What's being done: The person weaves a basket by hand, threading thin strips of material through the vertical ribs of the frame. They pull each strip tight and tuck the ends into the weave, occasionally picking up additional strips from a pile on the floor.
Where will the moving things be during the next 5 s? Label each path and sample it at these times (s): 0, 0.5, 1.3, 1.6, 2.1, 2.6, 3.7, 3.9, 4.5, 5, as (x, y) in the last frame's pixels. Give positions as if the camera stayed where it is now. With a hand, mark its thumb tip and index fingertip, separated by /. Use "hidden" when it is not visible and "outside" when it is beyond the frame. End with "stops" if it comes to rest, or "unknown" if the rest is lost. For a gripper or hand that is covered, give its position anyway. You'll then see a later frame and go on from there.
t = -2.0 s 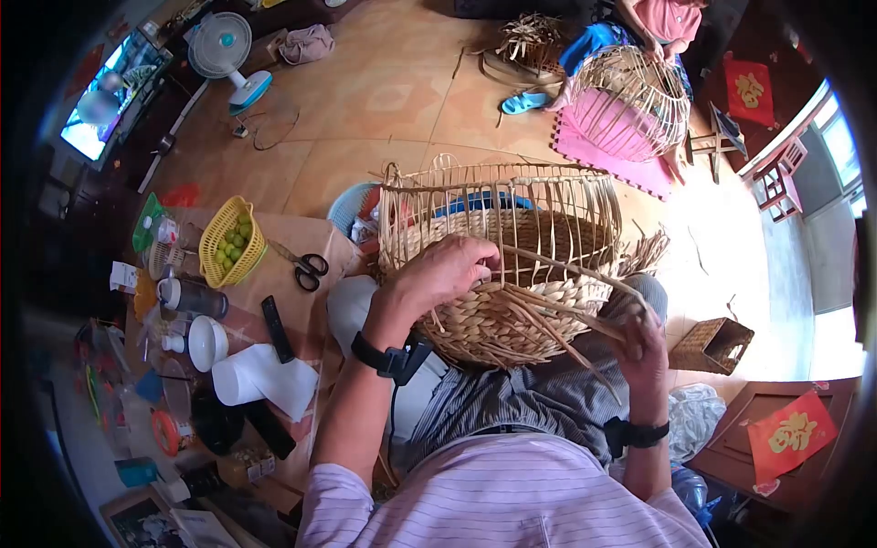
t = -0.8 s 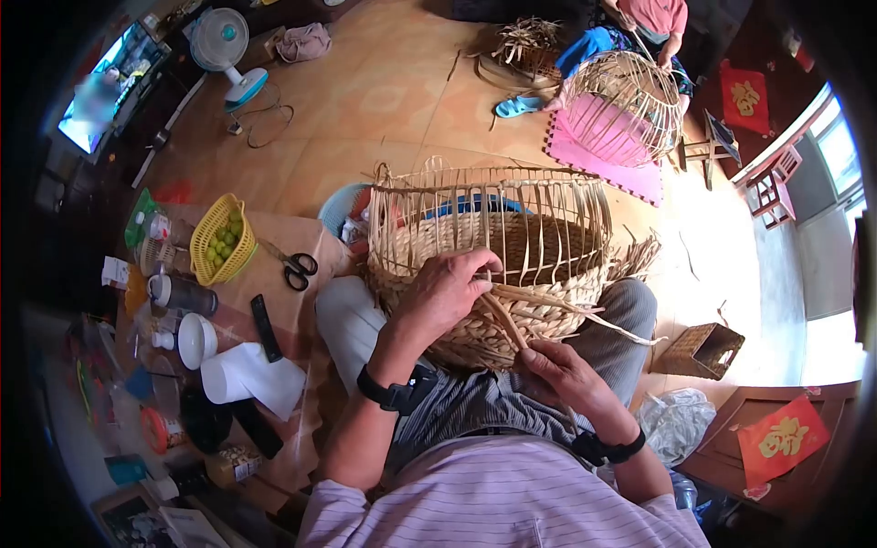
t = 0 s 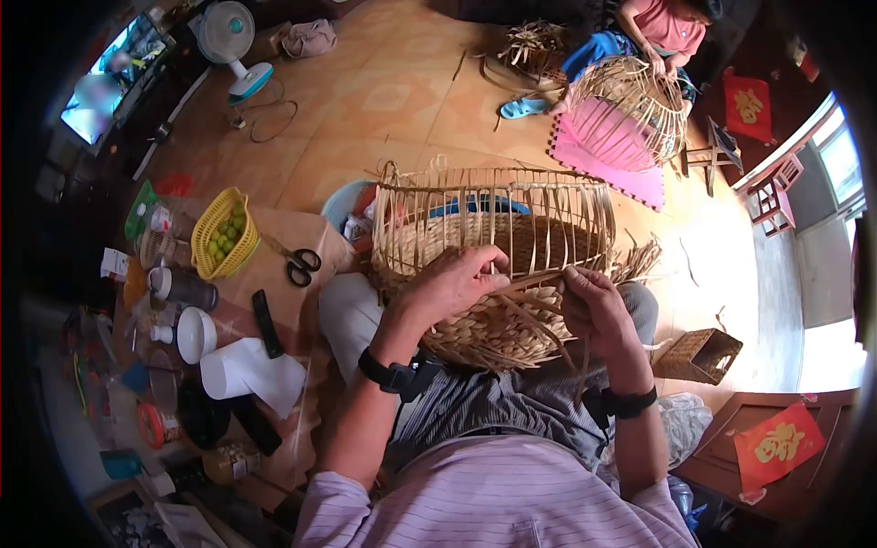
partly woven straw basket: (493, 263) (495, 262) (502, 253) (499, 254) (511, 246) (496, 258) (486, 252) (489, 253) (495, 257) (507, 249)
tan straw strip: (565, 274) (556, 284) (531, 304) (499, 321) (457, 337) (446, 336) hidden hidden hidden hidden
short brown straw strip: (541, 326) (541, 324) hidden hidden (527, 345) hidden (529, 334) (527, 336) (520, 343) (522, 344)
left hand: (498, 287)/(496, 267) (501, 288)/(497, 271) (497, 284)/(501, 269) (503, 275)/(498, 271) (506, 285)/(495, 276) (504, 287)/(507, 283) (507, 284)/(503, 268) (505, 283)/(504, 271) (508, 257)/(496, 268) (506, 254)/(502, 268)
right hand: (572, 266)/(564, 289) (559, 286)/(559, 301) (524, 295)/(540, 307) (513, 330)/(523, 334) (530, 295)/(538, 282) (535, 301)/(527, 282) (549, 314)/(559, 309) (541, 293)/(554, 277) (560, 290)/(566, 286) (575, 282)/(572, 284)

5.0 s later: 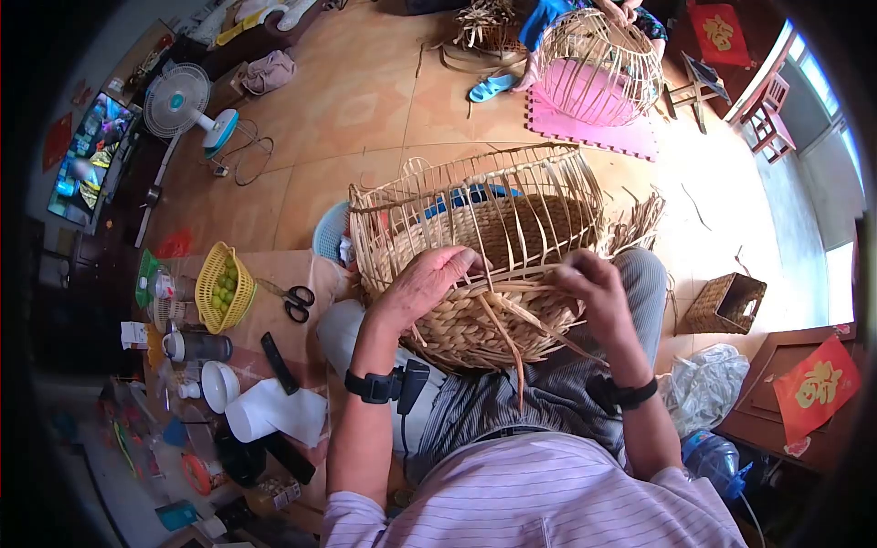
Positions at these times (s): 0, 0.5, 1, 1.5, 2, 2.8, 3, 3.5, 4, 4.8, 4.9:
partly woven straw basket: (477, 249) (479, 249) (479, 252) (464, 262) (522, 237) (528, 231) (526, 229) (507, 236) (508, 235) (516, 241) (506, 244)
long pale straw strip: (555, 336) (563, 344) (539, 356) (506, 331) (625, 299) (615, 308) stops
thin straw strip: hidden hidden hidden hidden hidden hidden hidden hidden (645, 260) (706, 310) (716, 289)
left hand: (474, 256)/(479, 269) (456, 289)/(472, 273) (463, 292)/(473, 278) (478, 275)/(475, 263) (459, 256)/(458, 245) (447, 251)/(437, 248) (445, 254)/(435, 250) (417, 271)/(408, 262) (420, 270)/(409, 262) (452, 260)/(455, 248) (453, 262)/(457, 255)
right hand: (560, 268)/(558, 269) (620, 282)/(598, 299) (511, 347)/(497, 357) (610, 288)/(617, 311) (663, 313)/(657, 326) (598, 342)/(601, 343) (614, 296)/(618, 294) (621, 260)/(623, 248) (637, 259)/(639, 261) (706, 314)/(708, 307) (716, 295)/(716, 290)

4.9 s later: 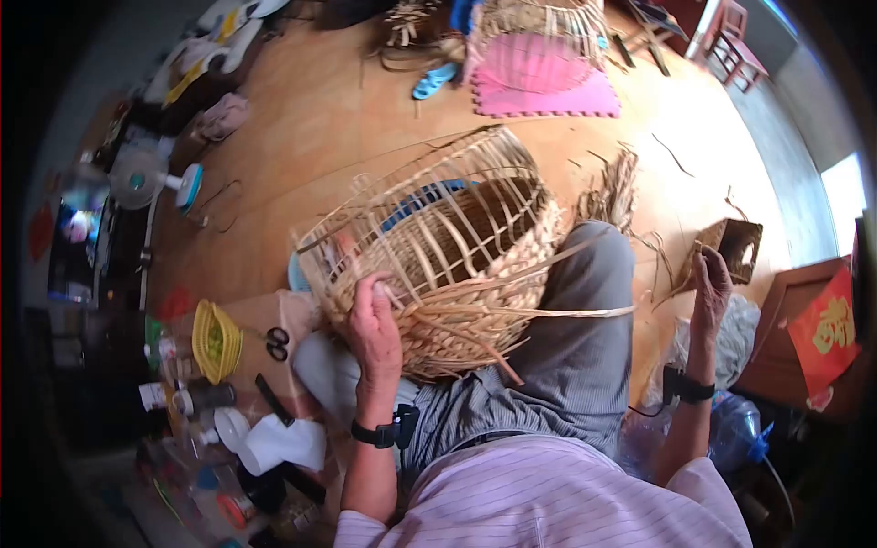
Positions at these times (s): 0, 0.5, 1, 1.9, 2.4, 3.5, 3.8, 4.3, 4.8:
partly woven straw basket: (432, 258) (392, 278) (397, 285) (403, 276) stops
long pale straw strip: (541, 312) (541, 312) (541, 312) (541, 312) (544, 285) (484, 380) (479, 319) (491, 144) (479, 163)
thin straw strip: (696, 249) (478, 284) (498, 290) (511, 288) (511, 290) (502, 279) hidden hidden hidden
left hand: (379, 289)/(385, 279) (405, 312)/(383, 283) (402, 302)/(397, 286) (410, 300)/(402, 283) (411, 309)/(400, 286) (415, 307)/(424, 284) (417, 307)/(427, 283) (425, 298)/(415, 279) (433, 304)/(411, 266)
right hand: (697, 257)/(696, 250) (453, 311)/(458, 294) (422, 309)/(446, 292) (429, 314)/(440, 290) (467, 307)/(459, 286) (450, 370)/(459, 362) (450, 280)/(439, 304) (544, 197)/(493, 195) (403, 215)/(416, 235)

